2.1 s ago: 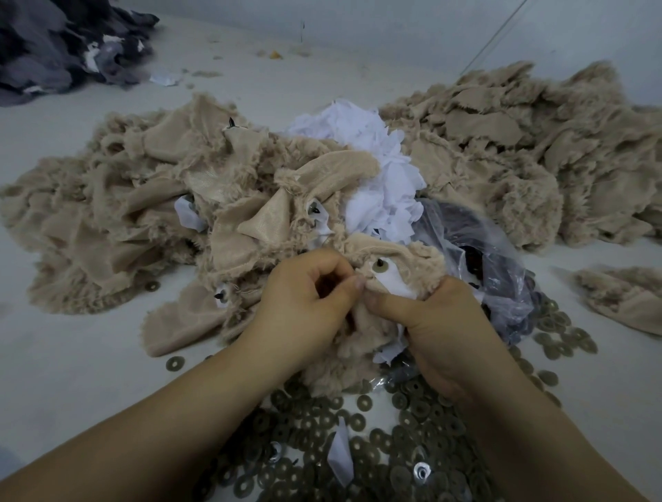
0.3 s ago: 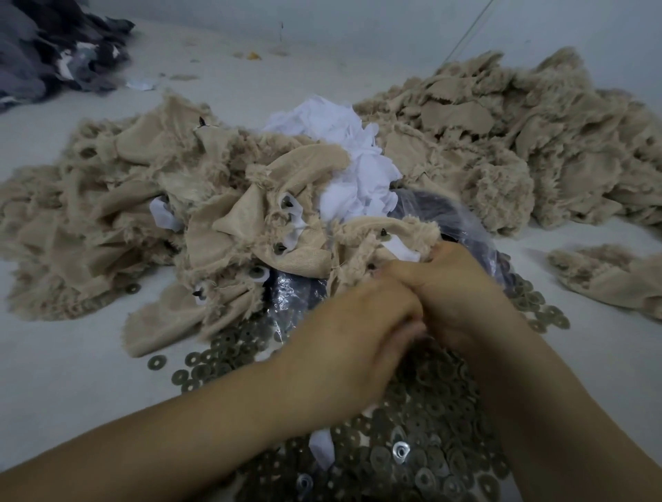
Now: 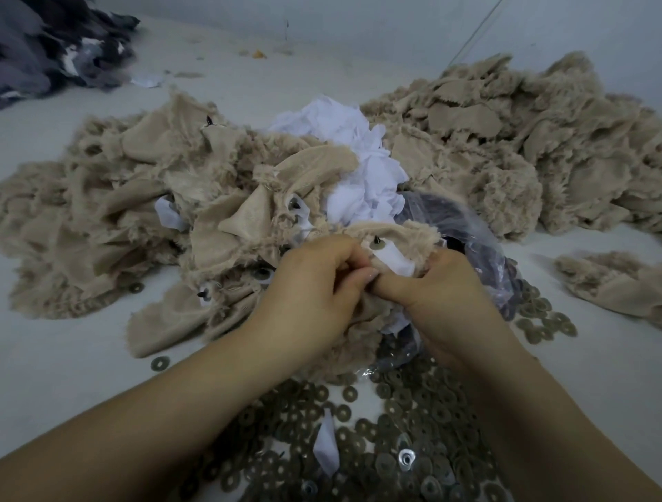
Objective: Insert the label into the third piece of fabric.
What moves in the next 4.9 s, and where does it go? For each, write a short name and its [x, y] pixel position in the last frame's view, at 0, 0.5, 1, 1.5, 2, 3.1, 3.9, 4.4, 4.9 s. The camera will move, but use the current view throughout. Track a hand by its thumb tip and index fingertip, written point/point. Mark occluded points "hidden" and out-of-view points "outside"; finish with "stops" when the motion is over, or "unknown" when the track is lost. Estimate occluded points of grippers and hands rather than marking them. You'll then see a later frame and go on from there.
beige plush fabric piece: [370, 305] [372, 302] [370, 305] [371, 306] [369, 309] [372, 304] [368, 304] [367, 302] [358, 274]
white fabric label: [393, 259] [395, 254] [391, 259] [391, 258] [389, 261] [389, 261] [388, 263] [390, 264] [374, 281]
left hand: [366, 268]/[370, 275] [363, 269]/[364, 259] [366, 274]/[367, 264] [366, 275]/[364, 270] [367, 279]/[364, 267] [361, 272]/[357, 257] [358, 266]/[357, 266] [360, 275]/[361, 255] [339, 256]/[342, 235]
right hand: [366, 280]/[368, 266] [363, 276]/[367, 259] [370, 265]/[355, 258] [367, 267]/[357, 256] [367, 270]/[359, 259] [366, 255]/[348, 278] [364, 258]/[342, 270] [365, 266]/[341, 260] [385, 247]/[343, 253]

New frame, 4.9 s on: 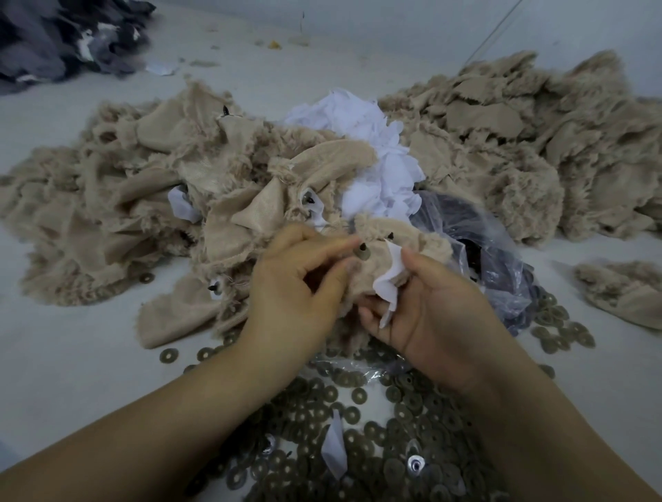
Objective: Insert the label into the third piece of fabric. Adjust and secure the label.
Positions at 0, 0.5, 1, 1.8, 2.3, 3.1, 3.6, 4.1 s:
beige plush fabric piece: [372, 274] [389, 277] [383, 280] [375, 288] [373, 281] [381, 298] [391, 300] [389, 305]
white fabric label: [388, 282] [385, 258] [374, 272] [381, 262] [400, 244] [406, 242] [407, 243] [406, 251]
left hand: [354, 255]/[359, 233] [364, 262]/[368, 266] [353, 276]/[355, 276] [322, 260]/[338, 251] [347, 224]/[351, 246] [367, 239]/[364, 261] [368, 233]/[371, 263] [368, 248]/[363, 267]
right hand: [401, 247]/[357, 252] [399, 253]/[354, 261] [386, 245]/[350, 252] [403, 241]/[371, 232] [418, 235]/[385, 220] [391, 245]/[354, 247] [393, 242]/[355, 245] [383, 254]/[354, 253]

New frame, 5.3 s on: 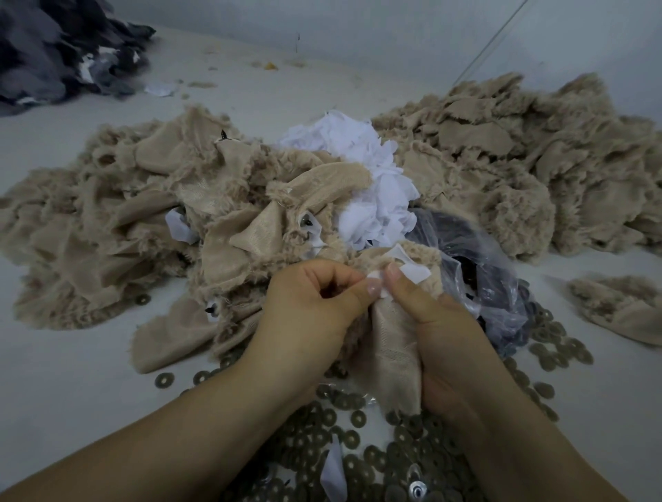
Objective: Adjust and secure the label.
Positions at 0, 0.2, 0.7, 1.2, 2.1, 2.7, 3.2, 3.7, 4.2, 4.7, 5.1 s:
beige plush fabric piece: [393, 329] [391, 327] [410, 299] [401, 321] [348, 310] [355, 318] [362, 325] [365, 327] [371, 330] stops
white fabric label: [403, 271] [402, 269] [455, 242] [417, 257] [345, 258] [349, 262] [360, 271] [363, 272] [374, 273] [382, 276] [387, 278]
left hand: [376, 281]/[376, 294] [379, 286]/[376, 297] [346, 258]/[343, 261] [399, 272]/[382, 277] [328, 267]/[328, 268] [333, 271]/[333, 273] [348, 282]/[344, 284] [354, 285]/[349, 293] [357, 291]/[350, 303] stops
right hand: [383, 268]/[351, 278] [377, 273]/[350, 281] [428, 238]/[393, 238] [386, 260]/[361, 273] [372, 323]/[363, 317] [372, 297]/[356, 274] [360, 301]/[347, 275] [366, 298]/[357, 293] [362, 283]/[376, 318] [368, 283]/[367, 287] [375, 283]/[372, 285]

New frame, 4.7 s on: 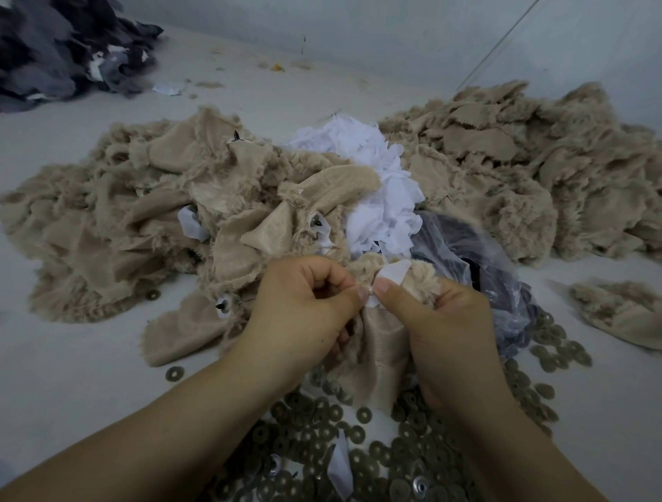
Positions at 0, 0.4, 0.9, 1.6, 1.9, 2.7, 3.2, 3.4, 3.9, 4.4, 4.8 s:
left hand: [363, 286]/[362, 300] [363, 287]/[357, 302] [342, 296]/[334, 292] [318, 409]/[315, 393] [347, 421]/[356, 391] unknown
right hand: [377, 282]/[375, 287] [383, 283]/[381, 285] [375, 288]/[376, 279] [380, 278]/[396, 258] [378, 282]/[390, 265] unknown

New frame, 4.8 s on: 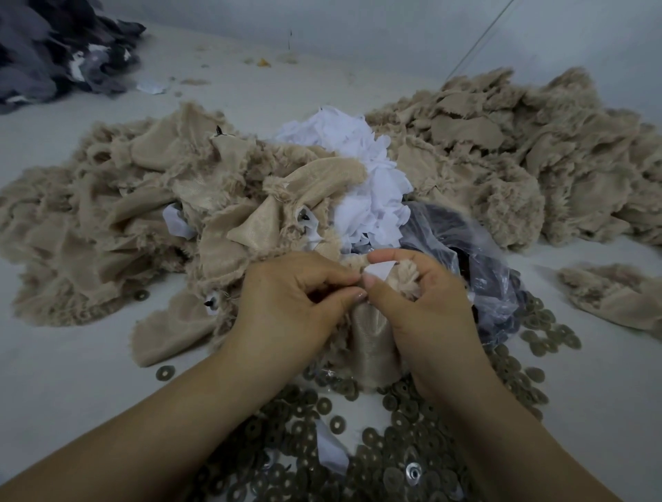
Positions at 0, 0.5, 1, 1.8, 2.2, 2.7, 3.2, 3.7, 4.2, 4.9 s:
beige plush fabric piece: [372, 326] [368, 330] [372, 334] [369, 314] [368, 309] [297, 142] [249, 198] stops
white fabric label: [379, 271] [370, 275] [374, 274] [373, 279] [376, 268] [323, 235] [282, 210] stops
dark round washer: hidden hidden [360, 294] [355, 281] [358, 290] [302, 245] [257, 209] stops
beige plush fabric piece: [507, 207] [507, 207] [507, 207] [507, 207] [507, 207] [507, 207] [507, 207] [506, 196] [436, 201] [411, 313]
beige plush fabric piece: hidden hidden hidden hidden hidden hidden hidden hidden [390, 182] [326, 233]
left hand: [361, 288]/[366, 273] [364, 295]/[360, 293] [367, 296]/[365, 296] [344, 278]/[332, 289] [354, 278]/[377, 229] [296, 208]/[309, 174] [382, 240]/[370, 240] [378, 278]/[374, 273] [407, 242]/[379, 176] [327, 225]/[325, 192]
right hand: [364, 274]/[367, 263] [362, 281]/[353, 269] [366, 280]/[355, 267] [384, 254]/[376, 270] [362, 259]/[354, 220] [368, 274]/[368, 241] [436, 235]/[432, 213] [472, 218]/[488, 215] [424, 173]/[444, 148] [407, 256]/[390, 275]

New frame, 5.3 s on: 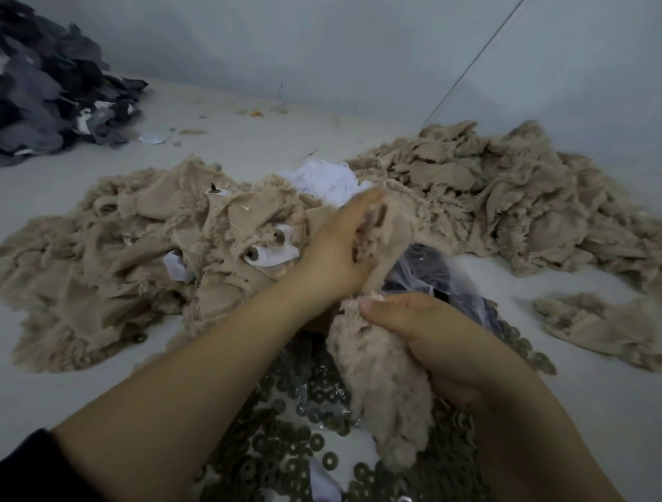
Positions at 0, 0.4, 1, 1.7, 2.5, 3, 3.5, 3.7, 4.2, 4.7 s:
beige plush fabric piece: [383, 378] [368, 333] [372, 352] [353, 330] [351, 314] [362, 320] [354, 316] [350, 318] [352, 321] [340, 306]
beige plush fabric piece: [385, 230] [397, 213] stops
left hand: [380, 253]/[390, 205] [344, 252]/[363, 253] [364, 350]/[361, 311] [345, 266]/[321, 282] [340, 279]/[328, 297] [350, 285]/[341, 302] [335, 267]/[333, 301] [345, 266]/[341, 297] [355, 286]/[343, 300] [327, 274]/[327, 285]
right hand: [353, 297]/[341, 337] [366, 286]/[347, 284] [370, 274]/[357, 286] [377, 280]/[353, 280] [354, 284]/[336, 278] [364, 279]/[341, 279] [348, 286]/[324, 280] [348, 286]/[314, 290] [347, 288]/[317, 291] [409, 285]/[419, 320]

